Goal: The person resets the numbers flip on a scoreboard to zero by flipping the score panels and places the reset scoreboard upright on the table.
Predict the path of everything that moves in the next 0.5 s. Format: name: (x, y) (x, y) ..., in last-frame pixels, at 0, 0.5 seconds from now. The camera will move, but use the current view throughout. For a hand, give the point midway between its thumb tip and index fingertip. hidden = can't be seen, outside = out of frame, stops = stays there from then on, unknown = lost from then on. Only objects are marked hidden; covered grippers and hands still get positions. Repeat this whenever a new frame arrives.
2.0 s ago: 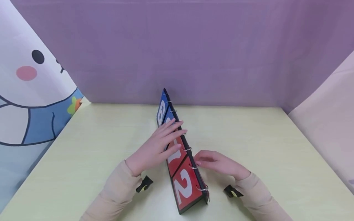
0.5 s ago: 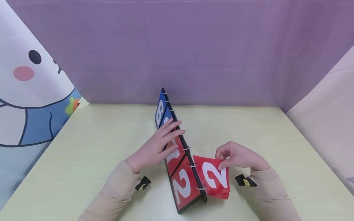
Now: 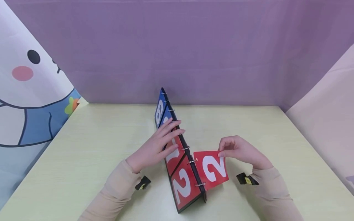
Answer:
red number card (2/3): (211, 169) (222, 169)
right hand: (218, 157) (227, 149)

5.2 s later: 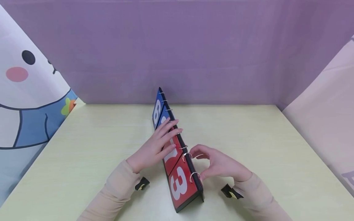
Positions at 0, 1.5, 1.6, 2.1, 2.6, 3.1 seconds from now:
red number card (3/4): hidden hidden (199, 173) (210, 171) (218, 166) (223, 160)
right hand: (191, 168) (193, 171) (195, 171) (203, 164) (219, 156) (234, 141)

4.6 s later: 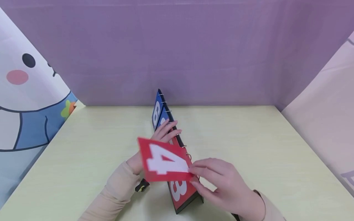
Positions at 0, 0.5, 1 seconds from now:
red number card (3/4): (166, 160) (157, 184) (165, 190)
right hand: (188, 179) (182, 192) (183, 199)

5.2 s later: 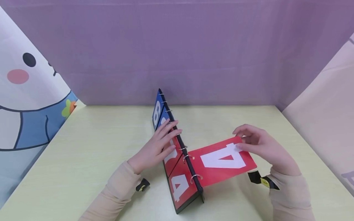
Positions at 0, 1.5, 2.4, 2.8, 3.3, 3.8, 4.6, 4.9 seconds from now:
red number card (4/5): (222, 161) (182, 152) (170, 188) (175, 187) (180, 187) stops
right hand: (233, 140) (193, 178) (181, 205) (183, 202) (186, 207) (203, 168) (192, 165) (190, 168)

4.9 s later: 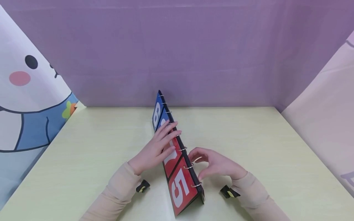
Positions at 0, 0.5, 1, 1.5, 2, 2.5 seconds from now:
right hand: (190, 168) (190, 169) (189, 169) (192, 176) (208, 173) (211, 169)

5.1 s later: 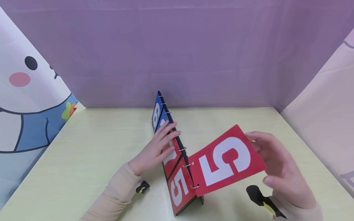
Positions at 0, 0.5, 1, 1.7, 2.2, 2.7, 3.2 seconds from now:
red number card (5/6): (226, 161) (201, 159) (156, 193) (171, 191) (176, 189) (179, 188) (179, 188)
right hand: (250, 154) (205, 173) (175, 208) (180, 208) (181, 207) (193, 186) (200, 155)

